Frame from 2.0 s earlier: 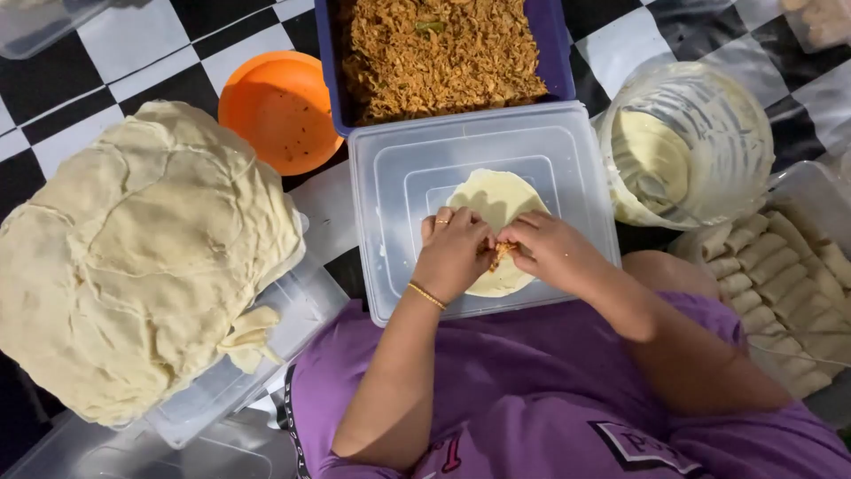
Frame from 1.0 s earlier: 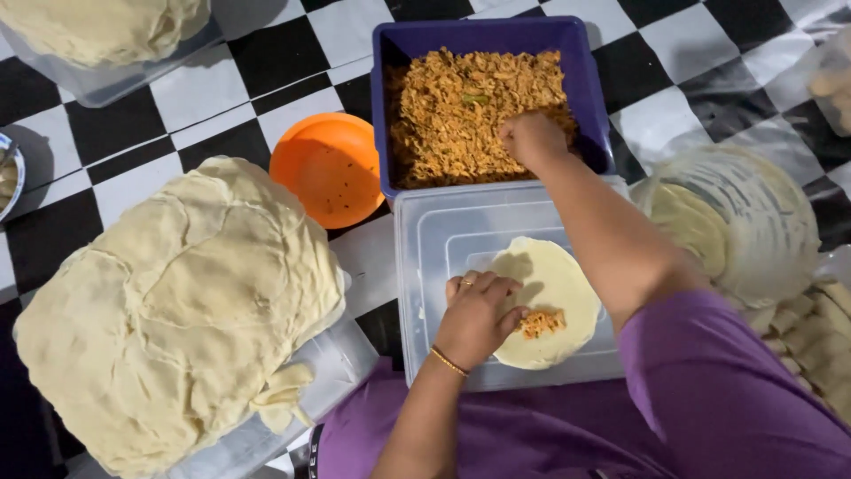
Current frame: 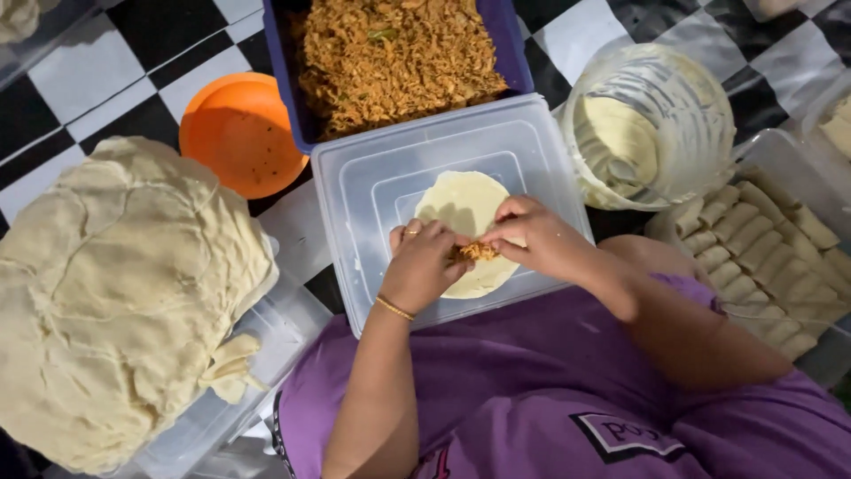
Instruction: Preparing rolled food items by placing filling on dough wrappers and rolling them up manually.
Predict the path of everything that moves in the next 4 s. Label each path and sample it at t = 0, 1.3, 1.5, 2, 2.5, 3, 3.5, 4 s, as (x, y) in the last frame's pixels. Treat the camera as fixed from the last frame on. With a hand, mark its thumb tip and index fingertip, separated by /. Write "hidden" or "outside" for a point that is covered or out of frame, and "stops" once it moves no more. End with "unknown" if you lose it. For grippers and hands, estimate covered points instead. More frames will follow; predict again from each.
metal spoon: (628, 182) (623, 192) (634, 192) (620, 189) (557, 201) (633, 156) (646, 191) (519, 241)
left hand: (469, 270)/(463, 250) (432, 231)/(431, 231) (430, 230)/(427, 230) (429, 234)/(428, 232) (433, 233)/(430, 228) (457, 291)/(444, 277) (454, 295)/(444, 291) (455, 282)/(450, 278)
right hand: (494, 245)/(487, 240) (632, 193)/(633, 197) (651, 206)/(649, 203) (635, 192)/(629, 193) (593, 219)/(586, 208) (669, 168)/(656, 166) (680, 201)/(674, 194) (552, 253)/(543, 246)

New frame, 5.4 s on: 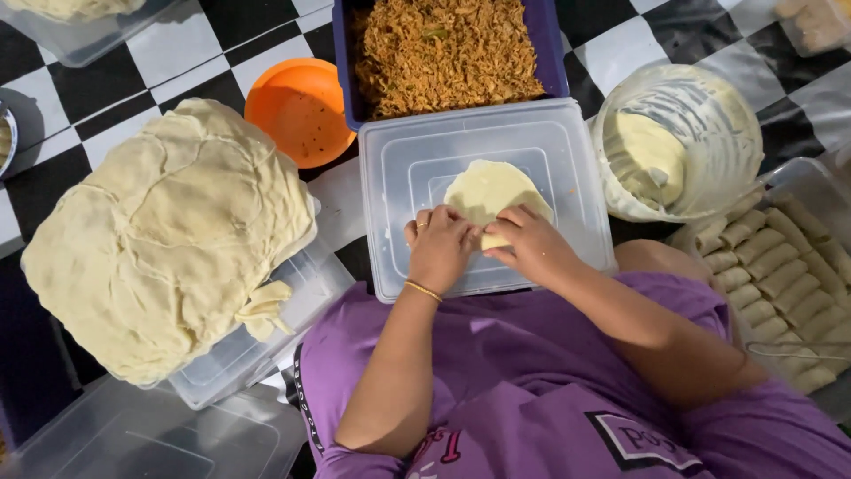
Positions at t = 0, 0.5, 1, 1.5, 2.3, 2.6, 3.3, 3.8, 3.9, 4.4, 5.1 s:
round dough wrapper (first roll): (495, 205) (491, 207) (502, 206) (491, 204) (491, 204) (490, 206) (486, 195) (490, 183) (488, 179) (498, 195) (496, 172)
left hand: (477, 235)/(471, 234) (444, 253)/(444, 253) (507, 270)/(506, 233) (488, 248)/(475, 224) (487, 247)/(486, 219) (495, 260)/(498, 226) (480, 218)/(462, 202) (467, 195)/(472, 184) (474, 212)/(479, 187) (476, 230)/(474, 199) (467, 195)/(466, 169)
right hand: (490, 253)/(489, 230) (480, 250)/(472, 243) (545, 237)/(545, 234) (509, 236)/(507, 235) (503, 256)/(503, 223) (505, 234)/(512, 204) (498, 212)/(499, 202) (500, 192)/(495, 185) (502, 200)/(495, 189) (511, 214)/(509, 201) (510, 188)/(502, 164)

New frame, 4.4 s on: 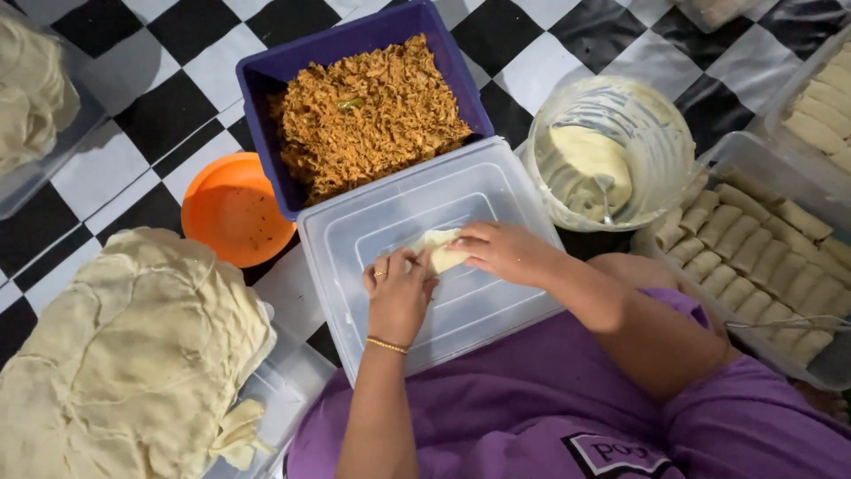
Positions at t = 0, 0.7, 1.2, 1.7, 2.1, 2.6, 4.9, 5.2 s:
round dough wrapper (first roll): (443, 250) (435, 230) (435, 264) (410, 256) (499, 262) (714, 233) hidden hidden
round dough wrapper (second roll): hidden hidden hidden hidden hidden hidden (110, 365) (44, 433)
left hand: (435, 284)/(425, 254) (417, 251)/(409, 227) (421, 259)/(443, 231) (348, 270)/(412, 228) (461, 351)/(474, 281) (313, 364)/(311, 354) (25, 420)/(55, 384) outside
right hand: (464, 261)/(459, 248) (455, 236)/(441, 215) (432, 253)/(424, 231) (418, 318)/(404, 241) (507, 267)/(488, 243) (721, 230)/(722, 228) (607, 207)/(609, 192) (603, 214)/(598, 198)

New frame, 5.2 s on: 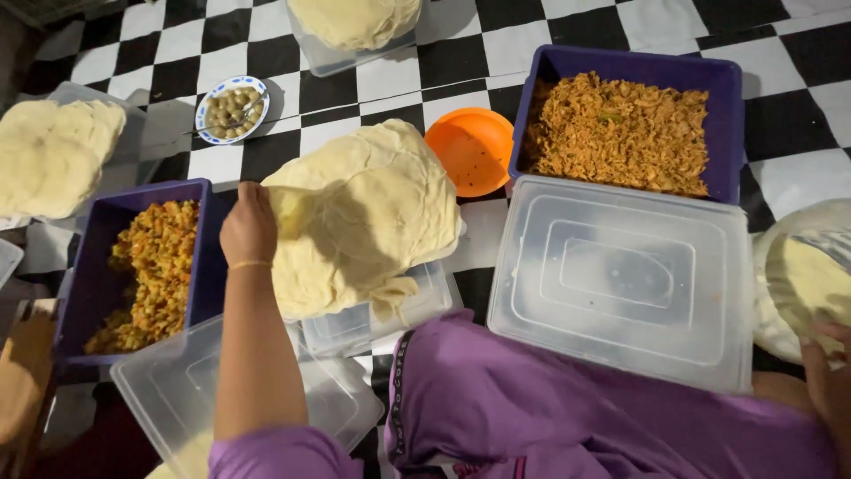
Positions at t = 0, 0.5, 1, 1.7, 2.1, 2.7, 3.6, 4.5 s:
round dough wrapper (second roll): (290, 210) (605, 431) (642, 365) (608, 285) (609, 290) (620, 293) stops
portion of shredded orange filling: hidden hidden hidden hidden hidden hidden (659, 156) (682, 158)
left hand: (262, 191)/(260, 201) (599, 400)/(607, 377) (605, 348)/(603, 350) (585, 323)/(586, 318) (571, 342)/(573, 330) (598, 242)/(600, 233) (571, 239)/(574, 236) (573, 236)/(575, 234)
right hand: (809, 340)/(813, 322) (578, 391)/(589, 345) (715, 385)/(714, 385) (676, 332)/(664, 326) (636, 353)/(635, 349) (717, 211)/(717, 199) (648, 167)/(651, 155) (673, 158)/(679, 152)

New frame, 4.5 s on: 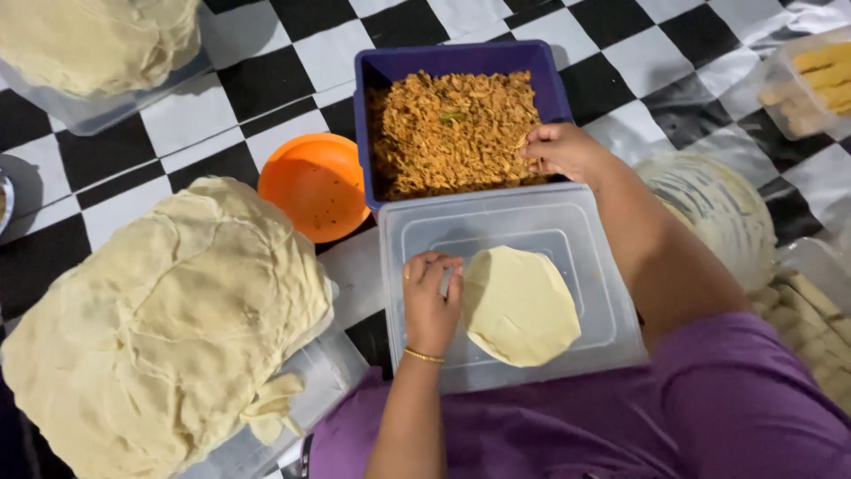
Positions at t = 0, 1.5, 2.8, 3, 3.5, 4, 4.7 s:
metal spoon: (667, 264) (667, 264) (660, 257) (676, 245) (670, 276) (614, 283) (684, 246)
portion of shredded orange filling: (529, 150) (522, 315) stops
left hand: (456, 268)/(458, 266) (511, 329)/(506, 292) (484, 291)/(477, 290) (485, 285)/(479, 288) (480, 285)/(475, 288) (477, 288)/(472, 286) (501, 354)/(497, 350)
right hand: (522, 153)/(525, 144) (536, 325)/(525, 302) (658, 264)/(670, 262) (695, 251)/(701, 257) (682, 281)/(674, 281) (647, 304)/(641, 292) (713, 255)/(701, 254)

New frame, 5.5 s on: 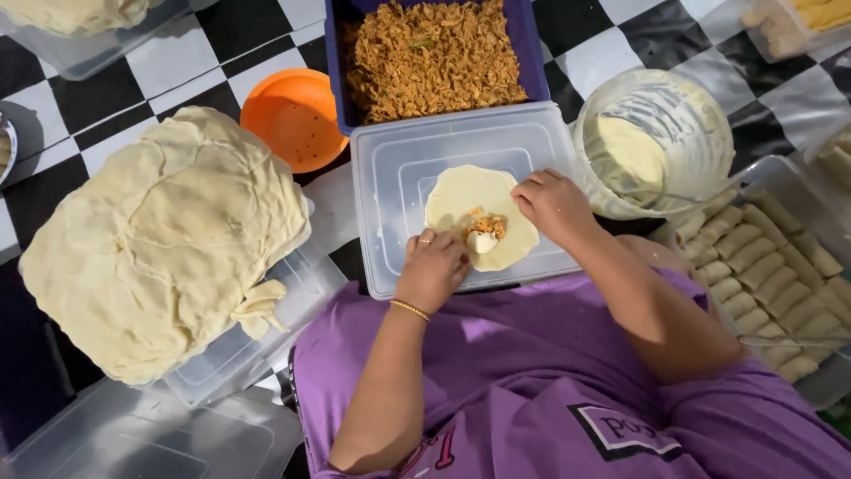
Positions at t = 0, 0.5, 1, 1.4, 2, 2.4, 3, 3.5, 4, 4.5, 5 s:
round dough wrapper (second roll): (480, 217) (477, 216) (478, 200) (479, 199) (481, 202) (493, 201) (484, 200) (483, 190) (483, 182) (482, 180) (492, 180)
left hand: (469, 268)/(463, 263) (468, 264)/(463, 258) (457, 223)/(453, 223) (458, 221)/(454, 221) (444, 245)/(440, 243) (491, 255)/(485, 229) (481, 254)/(480, 221) (479, 219)/(471, 208) (465, 196)/(461, 181) (470, 200)/(474, 181) (471, 183)/(460, 178)
right hand: (518, 199)/(518, 198) (494, 234)/(492, 229) (508, 219)/(503, 216) (475, 241)/(473, 219) (469, 242)/(462, 234) (541, 235)/(540, 230) (498, 229)/(495, 225) (494, 215)/(493, 207) (506, 190)/(500, 180) (494, 193)/(489, 180) (514, 182)/(507, 172)

